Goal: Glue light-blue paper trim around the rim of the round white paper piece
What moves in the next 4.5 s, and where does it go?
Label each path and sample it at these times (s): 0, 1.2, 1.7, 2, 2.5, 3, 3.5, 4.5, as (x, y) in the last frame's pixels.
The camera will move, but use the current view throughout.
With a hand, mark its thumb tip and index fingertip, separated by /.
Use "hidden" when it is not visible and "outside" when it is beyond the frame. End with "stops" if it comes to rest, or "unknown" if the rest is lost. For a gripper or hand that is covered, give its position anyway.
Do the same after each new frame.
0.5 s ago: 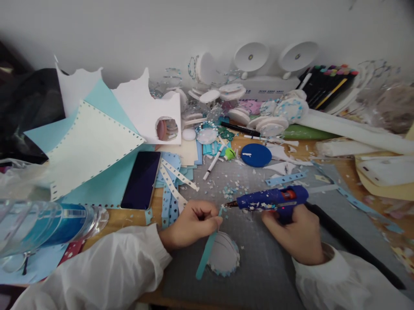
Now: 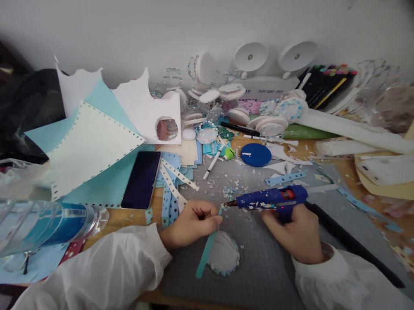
blue hot glue gun: (277, 201) hidden (387, 233) stops
light-blue paper strip: (209, 245) (206, 245) (207, 243) (209, 243) (217, 243) (283, 206) (260, 198) (250, 195)
round white paper piece with blue trim: (223, 253) (223, 253) (223, 253) (223, 253) (223, 253) (223, 253) (222, 250) (221, 229)
left hand: (223, 218)/(203, 226) (220, 214)/(209, 227) (220, 213)/(208, 227) (220, 212)/(208, 227) (219, 206)/(203, 220) (228, 212)/(232, 230) (222, 276)/(226, 233) (221, 246)/(228, 212)

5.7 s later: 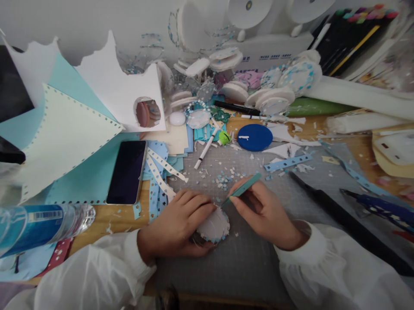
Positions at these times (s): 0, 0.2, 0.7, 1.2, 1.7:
light-blue paper strip: (242, 189) (246, 184) (251, 179) (256, 176) (254, 177)
left hand: (213, 241)/(219, 209) (211, 241)/(220, 211) (212, 242)/(223, 203) (140, 173)/(115, 158) (141, 163)/(110, 150)
right hand: (232, 198)/(233, 195) (238, 190)/(241, 186) (245, 181)/(247, 182) (246, 181)/(251, 184) (244, 181)/(250, 186)

